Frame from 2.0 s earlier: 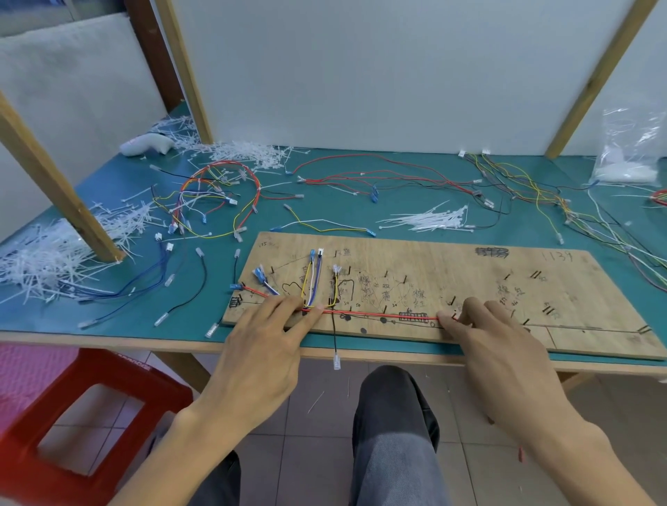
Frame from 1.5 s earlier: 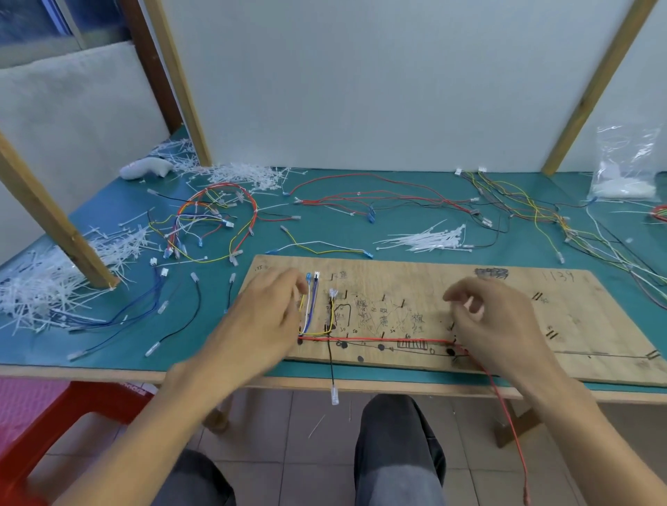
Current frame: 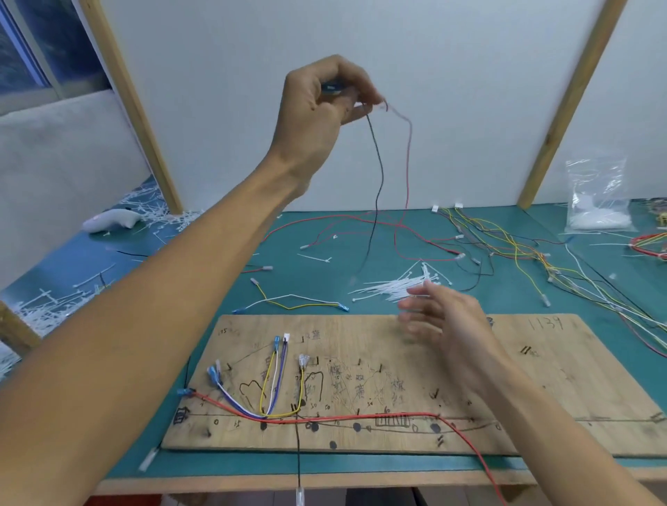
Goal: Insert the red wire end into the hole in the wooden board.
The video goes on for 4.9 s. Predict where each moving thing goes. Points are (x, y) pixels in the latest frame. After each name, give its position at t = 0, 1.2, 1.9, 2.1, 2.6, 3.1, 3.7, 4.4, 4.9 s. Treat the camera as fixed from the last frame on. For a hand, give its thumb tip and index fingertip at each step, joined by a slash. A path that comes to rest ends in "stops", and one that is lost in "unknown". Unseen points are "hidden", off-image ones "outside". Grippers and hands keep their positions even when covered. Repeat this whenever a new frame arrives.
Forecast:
branched red wire with black leads: (406, 125) (365, 140) (243, 220) (300, 320) (308, 369) (305, 380) (337, 426) (291, 436) (298, 430)
left hand: (344, 107)/(366, 102) (127, 284)/(104, 252) (147, 387)/(122, 359) (176, 397)/(158, 368) (183, 419)/(181, 388) (206, 425)/(213, 407) (185, 491)/(228, 416) (243, 475)/(278, 431) (279, 427)/(288, 402)
right hand: (424, 282)/(408, 293) (426, 301)/(420, 304) (538, 237)/(537, 257) (434, 416)/(437, 334) (295, 343)/(298, 376) (299, 360)/(298, 376) (341, 394)/(331, 400) (300, 351)/(312, 357) (297, 345)/(310, 342)

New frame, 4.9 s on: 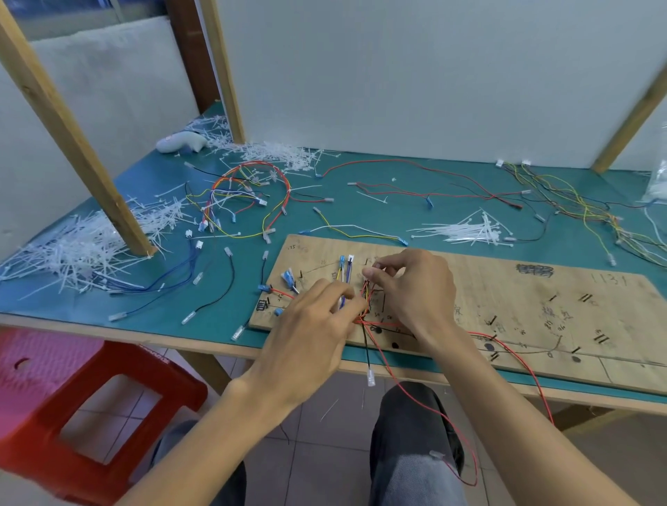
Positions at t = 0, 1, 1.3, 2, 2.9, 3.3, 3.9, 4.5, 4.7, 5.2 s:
branched red wire with black leads: (366, 329) (372, 344) (377, 341) (380, 344) (387, 346) (385, 343) (386, 338) (378, 321) (379, 320) (367, 318)
left hand: (349, 325)/(359, 305) (351, 329)/(356, 330) (365, 332)/(368, 328) (361, 315)/(364, 284) (349, 328)/(366, 318) (345, 326)/(366, 316) (343, 323)/(367, 315) (344, 323)/(371, 314) (345, 323)/(370, 316) (333, 320)/(355, 315)
right hand: (366, 262)/(376, 263) (364, 289)/(372, 299) (379, 353)/(384, 348) (408, 367)/(404, 383) (411, 363)/(405, 355) (412, 355)/(397, 350) (401, 347)/(393, 342) (395, 323)/(386, 334) (397, 323)/(388, 336) (380, 322)/(372, 333)

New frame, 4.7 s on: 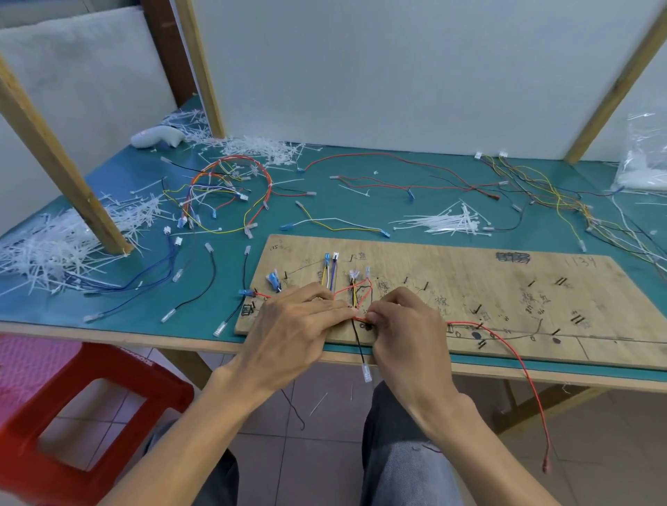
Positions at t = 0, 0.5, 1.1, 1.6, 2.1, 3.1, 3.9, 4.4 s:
branched red wire with black leads: (362, 311) (350, 310) (360, 335) (367, 329) (363, 330) (348, 321) (356, 338) (366, 330)
left hand: (329, 315)/(353, 307) (316, 312)/(338, 306) (321, 316)/(339, 305) (321, 319)/(334, 307) (323, 315)/(337, 308) (321, 317)/(331, 310) (310, 324)/(356, 294) (310, 329)/(353, 274)
right hand: (380, 313)/(371, 326) (363, 313)/(355, 324) (344, 270)/(355, 279) (339, 264)/(343, 261) (340, 265)/(338, 261) (353, 314)/(359, 290) (388, 355)/(382, 356) (404, 348)/(382, 339)

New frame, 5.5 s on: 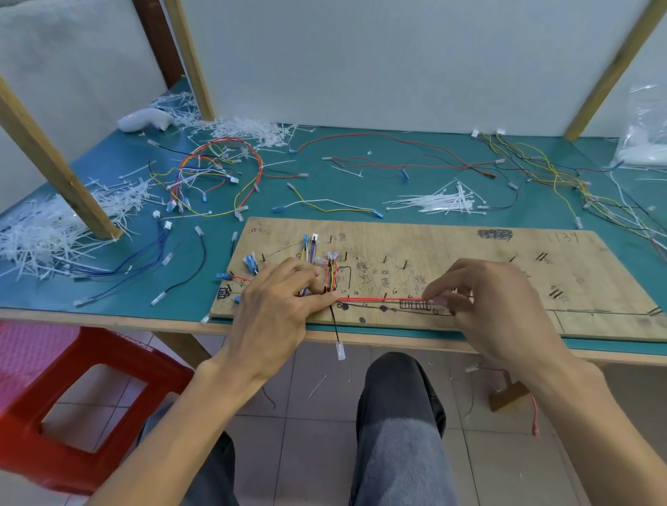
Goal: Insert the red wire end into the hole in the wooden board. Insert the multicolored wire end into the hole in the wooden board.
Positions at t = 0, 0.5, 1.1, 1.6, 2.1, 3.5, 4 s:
left hand: (311, 299)/(335, 291) (308, 302)/(335, 291) (293, 332)/(327, 290) (288, 362)/(324, 285) (224, 332)/(240, 307) (392, 249)/(399, 258) (401, 244)/(396, 250)
right hand: (440, 296)/(425, 297) (474, 314)/(442, 292) (459, 317)/(447, 289) (457, 337)/(447, 299) (458, 340)/(455, 297) (508, 208)/(517, 225) (538, 132)/(532, 137)

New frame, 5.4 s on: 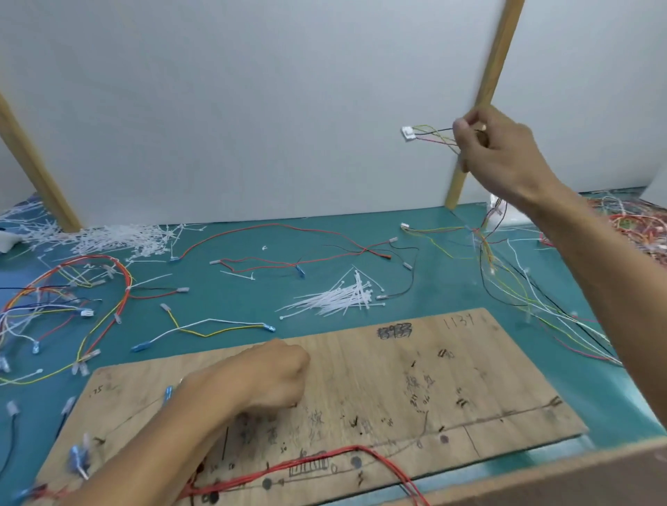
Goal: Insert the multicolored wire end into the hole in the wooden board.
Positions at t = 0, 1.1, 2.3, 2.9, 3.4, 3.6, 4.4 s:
multicolored wire harness with white connector: (490, 214) (496, 236) (455, 192) (355, 223) (390, 337) (389, 359) (383, 356)
left hand: (288, 376)/(284, 381) (432, 158)/(452, 176) (299, 65)/(311, 76) (225, 120)/(232, 134) (456, 284)/(427, 248) (455, 283)/(438, 277) (423, 247)/(422, 284)
right hand: (460, 122)/(460, 137) (450, 280)/(452, 282) (535, 251)/(527, 311) (556, 307)/(576, 330) (499, 195)/(504, 228) (550, 179)/(539, 235) (458, 378)/(480, 392)

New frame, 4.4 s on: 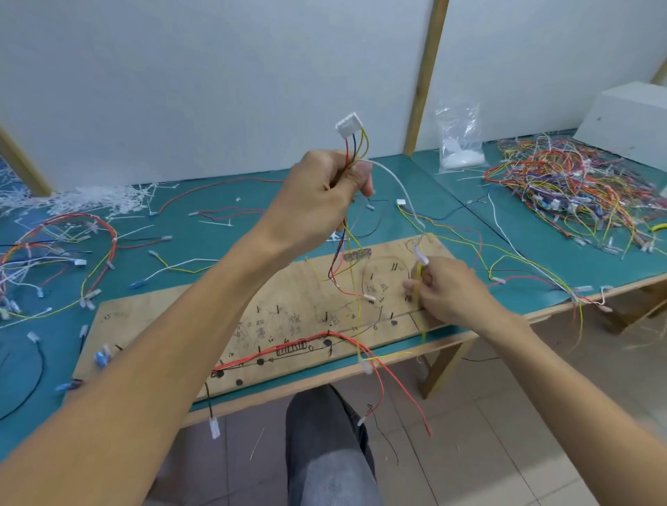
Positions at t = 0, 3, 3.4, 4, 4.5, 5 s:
multicolored wire harness with white connector: (339, 256) outside outside outside outside outside
left hand: (360, 163)/(362, 194) outside outside outside outside outside

